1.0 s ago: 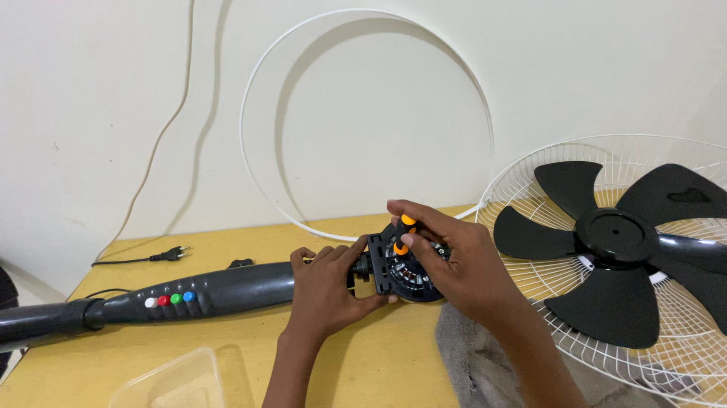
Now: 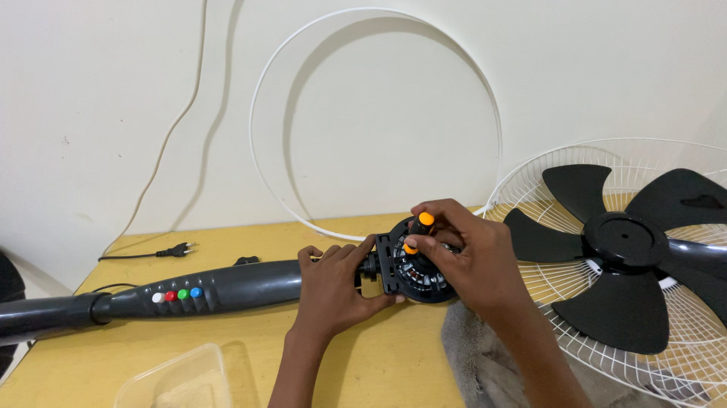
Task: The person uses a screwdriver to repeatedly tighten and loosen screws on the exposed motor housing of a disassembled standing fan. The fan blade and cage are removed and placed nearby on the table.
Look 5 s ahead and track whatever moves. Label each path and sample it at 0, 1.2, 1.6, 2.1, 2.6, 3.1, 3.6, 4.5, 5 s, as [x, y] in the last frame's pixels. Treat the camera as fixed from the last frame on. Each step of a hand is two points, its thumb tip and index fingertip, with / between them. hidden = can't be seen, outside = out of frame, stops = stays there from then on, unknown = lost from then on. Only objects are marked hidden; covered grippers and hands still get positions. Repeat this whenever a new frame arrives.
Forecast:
black and orange screwdriver: [417, 237] [415, 233] [505, 192] [472, 206] [465, 208] [450, 214] [445, 217] [455, 216] [457, 214]
left hand: [406, 305]/[369, 238] [407, 305]/[370, 235] [401, 285]/[366, 231] stops
right hand: [410, 239]/[415, 212] [408, 241]/[412, 209] [514, 190]/[521, 159] [474, 204]/[476, 178] [465, 206]/[468, 181] [435, 212]/[462, 203] [442, 214]/[438, 181] [453, 211]/[459, 184] [453, 204]/[440, 188]

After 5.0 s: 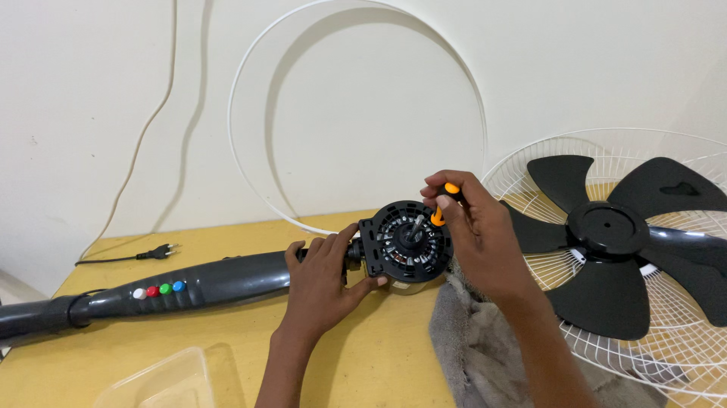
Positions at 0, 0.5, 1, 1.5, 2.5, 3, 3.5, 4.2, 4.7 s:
black and orange screwdriver: [443, 207] [432, 210] [451, 202] [444, 211] [434, 212] [449, 205] [462, 205] [442, 204] [442, 204]
left hand: [388, 282]/[356, 227] [388, 280]/[354, 226] [389, 281]/[354, 227] [386, 281]/[354, 227] [396, 277]/[366, 214] stops
right hand: [439, 197]/[426, 182] [435, 206]/[419, 180] [464, 204]/[456, 165] [436, 212]/[443, 189] [421, 211]/[439, 199] [444, 203]/[440, 172] [451, 206]/[461, 178] [437, 211]/[436, 178] [430, 203]/[441, 177]

